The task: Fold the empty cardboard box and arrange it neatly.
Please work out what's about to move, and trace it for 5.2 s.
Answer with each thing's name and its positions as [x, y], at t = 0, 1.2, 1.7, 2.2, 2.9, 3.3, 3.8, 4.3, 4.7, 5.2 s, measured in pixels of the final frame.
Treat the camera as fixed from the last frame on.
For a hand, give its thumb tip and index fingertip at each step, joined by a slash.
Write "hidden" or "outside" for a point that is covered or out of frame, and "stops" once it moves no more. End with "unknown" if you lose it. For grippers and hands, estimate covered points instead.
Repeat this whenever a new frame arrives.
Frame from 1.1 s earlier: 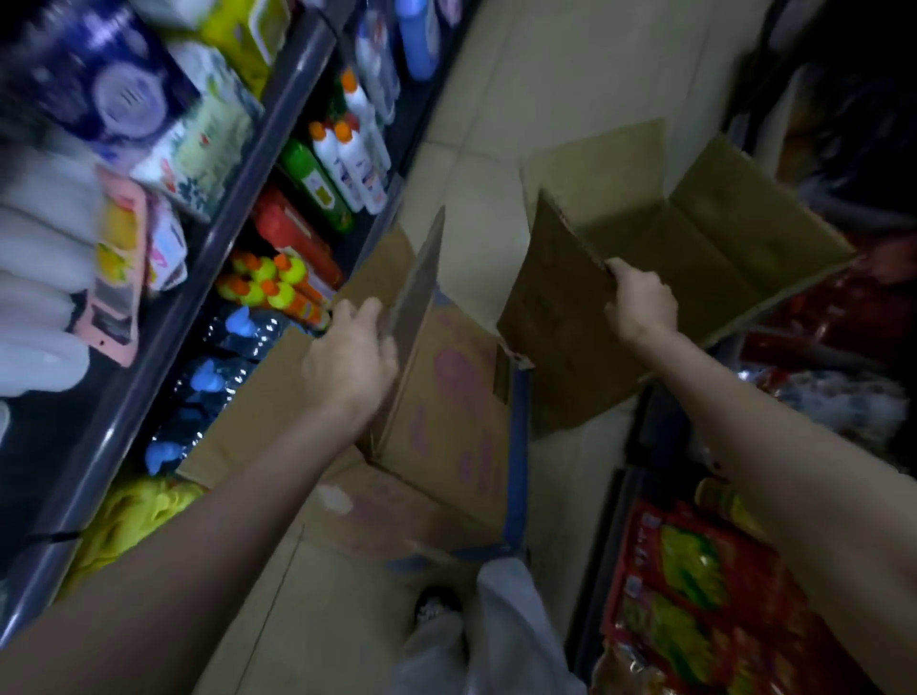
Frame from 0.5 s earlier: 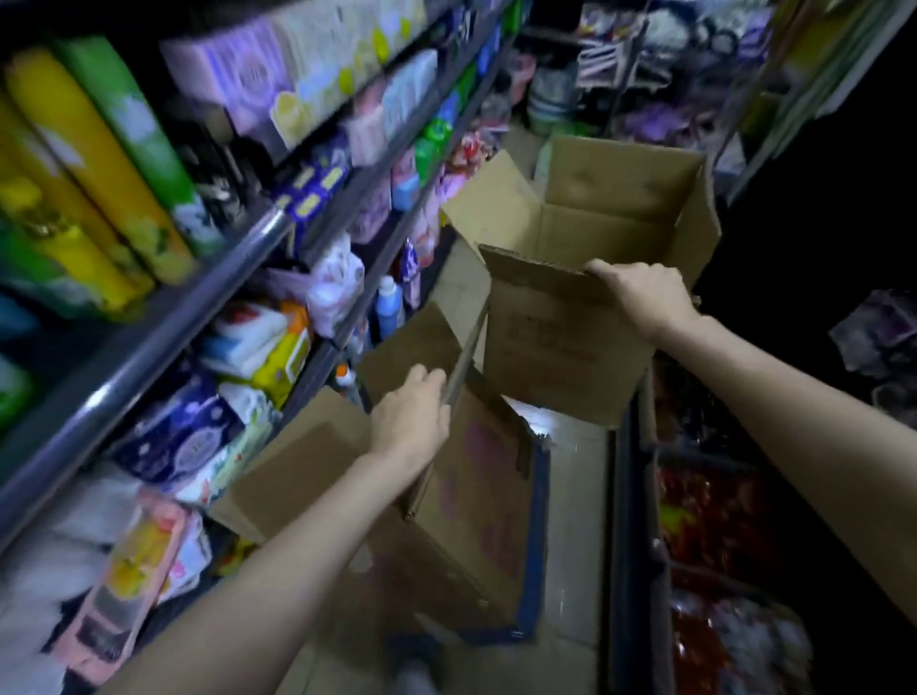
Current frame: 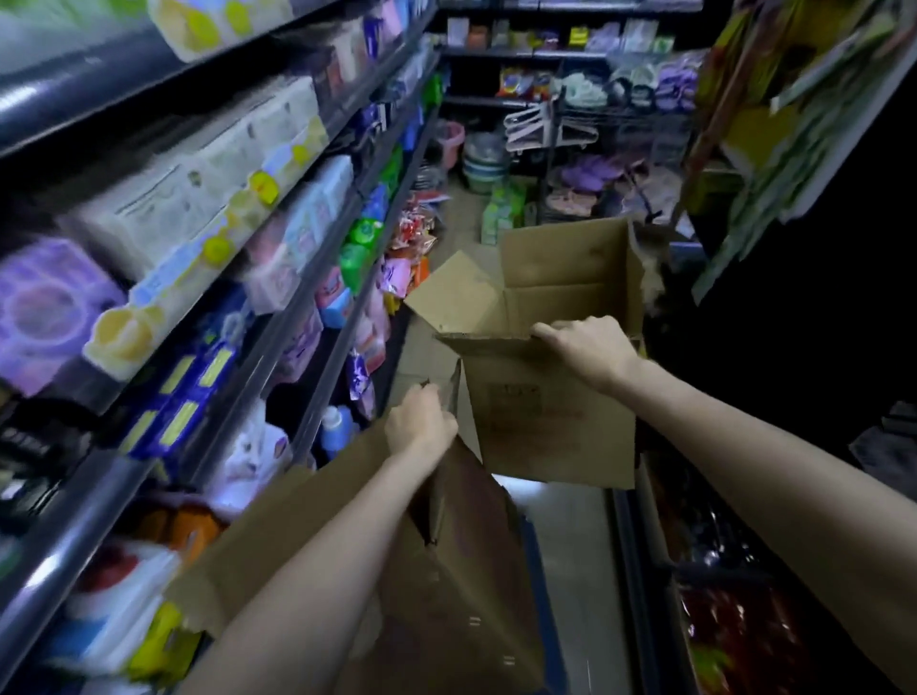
cardboard box with blue tape and pink print: [415, 573] [486, 169] [522, 153] [612, 139] [748, 147] [831, 143] [828, 145] [816, 180] [816, 183] [843, 133]
smaller plain brown cardboard box: [552, 351] [580, 128] [613, 131] [701, 147] [859, 135] outside outside [877, 149] [854, 170] [884, 168]
left hand: [440, 407]/[435, 397] [519, 126]/[514, 127] [565, 126]/[564, 129] [648, 127]/[647, 130] [773, 132]/[772, 136] [851, 117]/[850, 120] [822, 133]/[817, 136] [798, 165]/[790, 169] [797, 171]/[795, 172] [824, 117]/[821, 118]
right hand: [568, 333]/[538, 316] [584, 115]/[584, 120] [617, 131]/[615, 128] [717, 126]/[715, 127] [903, 89]/[905, 89] outside outside [898, 138]/[886, 138] [876, 171]/[862, 169] [856, 119]/[844, 126]

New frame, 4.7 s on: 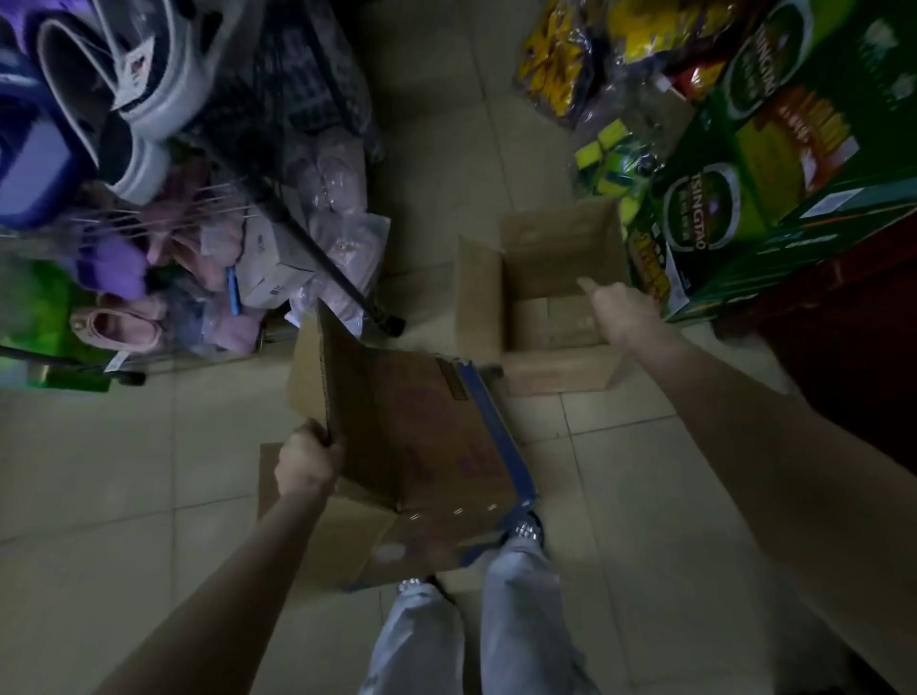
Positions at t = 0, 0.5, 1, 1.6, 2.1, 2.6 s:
cardboard box with blue tape and pink print: [401, 459] [277, 533] outside [516, 459] [619, 201] [672, 246]
smaller plain brown cardboard box: [552, 304] [589, 374] stops
left hand: [337, 437]/[330, 446] [181, 474]/[167, 487] [121, 653]/outside [383, 516]/[428, 341] [545, 276]/[584, 250] [625, 187]/[631, 164]
right hand: [604, 312]/[582, 281] [341, 411]/[367, 359] [196, 421]/[325, 396] outside/[876, 98] [814, 152]/[828, 131] [812, 194]/[820, 101]

